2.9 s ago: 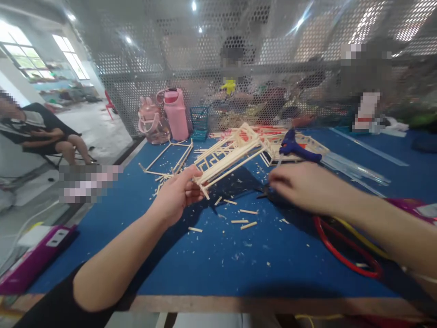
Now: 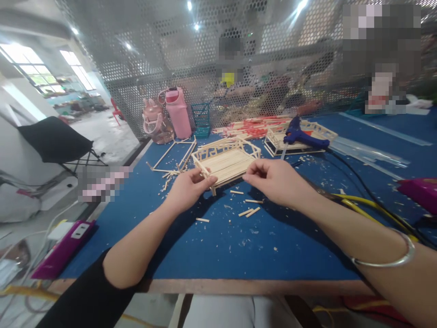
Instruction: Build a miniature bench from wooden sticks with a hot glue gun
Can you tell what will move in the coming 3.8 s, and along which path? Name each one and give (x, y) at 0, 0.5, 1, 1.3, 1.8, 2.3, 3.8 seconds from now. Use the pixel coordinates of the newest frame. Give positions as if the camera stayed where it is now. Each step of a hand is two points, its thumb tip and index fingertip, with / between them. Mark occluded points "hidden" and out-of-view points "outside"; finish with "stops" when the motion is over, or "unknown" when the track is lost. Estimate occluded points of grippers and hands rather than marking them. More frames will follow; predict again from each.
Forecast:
left hand: (218, 179)/(216, 173) (210, 188)/(207, 164) (210, 193)/(209, 157) (209, 190)/(210, 162) (214, 194)/(205, 158) (212, 172)/(203, 165) (203, 176)/(192, 159)
right hand: (244, 178)/(251, 184) (242, 181)/(242, 191) (239, 188)/(236, 187) (239, 189)/(234, 187) (238, 191)/(236, 190) (253, 170)/(247, 147) (257, 166)/(268, 160)

